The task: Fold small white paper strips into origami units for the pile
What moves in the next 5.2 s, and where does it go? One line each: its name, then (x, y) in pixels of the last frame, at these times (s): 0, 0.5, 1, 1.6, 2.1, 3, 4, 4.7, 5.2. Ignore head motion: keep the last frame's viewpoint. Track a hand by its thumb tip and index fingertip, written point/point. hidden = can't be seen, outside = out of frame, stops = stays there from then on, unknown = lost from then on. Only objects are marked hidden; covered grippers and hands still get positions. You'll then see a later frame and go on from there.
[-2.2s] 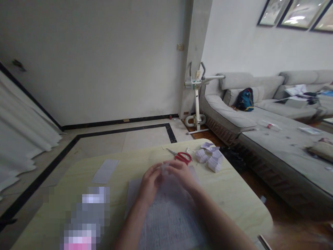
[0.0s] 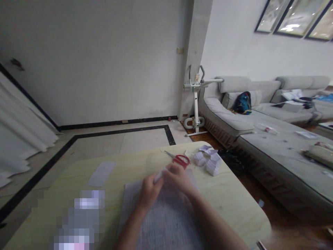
left hand: (165, 176)/(165, 181) (164, 176)/(165, 176) (164, 176)/(163, 181) (162, 174)/(162, 177) (162, 172)/(162, 175) (165, 176)/(165, 183) (163, 174)/(163, 173) (158, 173)/(157, 180) (158, 171)/(157, 178)
right hand: (164, 171)/(165, 175) (164, 171)/(165, 175) (164, 171)/(166, 175) (164, 170)/(166, 175) (164, 171)/(164, 174) (164, 172)/(165, 174) (162, 175)/(166, 180) (161, 176)/(165, 181) (161, 180)/(161, 169)

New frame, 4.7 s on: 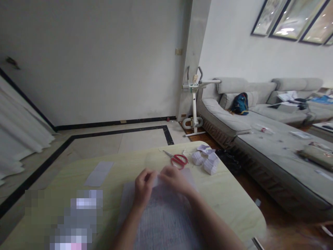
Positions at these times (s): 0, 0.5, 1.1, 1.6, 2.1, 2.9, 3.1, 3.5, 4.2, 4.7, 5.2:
left hand: (156, 172)/(156, 179) (156, 171)/(156, 178) (157, 171)/(158, 176) (157, 171)/(159, 172) (157, 172)/(160, 174) (158, 172)/(161, 172) (159, 173)/(162, 172) (159, 172)/(162, 174) (160, 173)/(164, 173) (158, 171)/(161, 172) (158, 172)/(161, 172)
right hand: (159, 175)/(163, 180) (159, 180)/(160, 169) (159, 177)/(158, 169) (160, 173)/(161, 171) (160, 176)/(160, 174) (162, 176)/(161, 172) (162, 176)/(160, 173) (162, 171)/(163, 172) (161, 173)/(165, 175) (160, 175)/(162, 175) (162, 172)/(162, 174)

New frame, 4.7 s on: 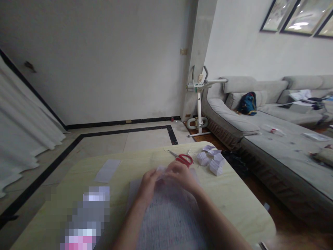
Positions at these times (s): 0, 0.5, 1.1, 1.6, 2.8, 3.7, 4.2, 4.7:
left hand: (164, 170)/(167, 171) (164, 170)/(166, 171) (163, 170)/(167, 171) (165, 171)/(168, 172) (165, 172)/(168, 174) (165, 171)/(165, 169) (163, 169)/(161, 164) (164, 170)/(164, 175)
right hand: (166, 173)/(168, 173) (167, 171)/(168, 172) (167, 171)/(168, 172) (169, 168)/(171, 171) (171, 164)/(173, 169) (168, 171)/(167, 170) (167, 171)/(166, 169) (168, 170)/(168, 173)

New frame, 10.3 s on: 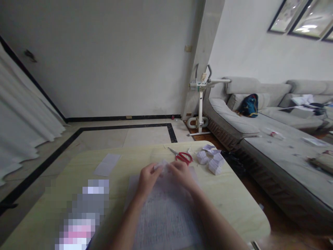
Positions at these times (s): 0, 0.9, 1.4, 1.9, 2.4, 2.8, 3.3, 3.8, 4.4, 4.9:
left hand: (163, 166)/(163, 170) (166, 168)/(165, 173) (168, 169)/(167, 171) (162, 165)/(163, 172) (156, 164)/(159, 162) (168, 173)/(170, 163) (163, 168)/(164, 172) (164, 170)/(165, 165) (166, 168)/(169, 165) (166, 166)/(166, 164)
right hand: (169, 165)/(169, 172) (169, 165)/(168, 167) (170, 164)/(170, 166) (169, 164)/(168, 169) (169, 164)/(170, 169) (170, 163)/(171, 158) (170, 165)/(169, 161) (170, 167)/(171, 168) (172, 163)/(173, 165) (169, 166)/(168, 166)

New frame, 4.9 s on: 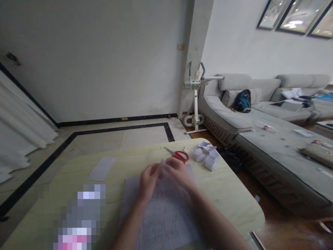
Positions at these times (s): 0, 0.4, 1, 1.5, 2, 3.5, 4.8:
small white paper strip: (163, 165) (164, 166) (167, 166) (168, 168) (168, 169) (169, 170) (167, 167)
left hand: (162, 166)/(162, 164) (164, 167)/(164, 166) (164, 167)/(166, 167) (167, 170)/(169, 174) (166, 170)/(169, 174) (168, 172)/(170, 177) (165, 170)/(167, 170)

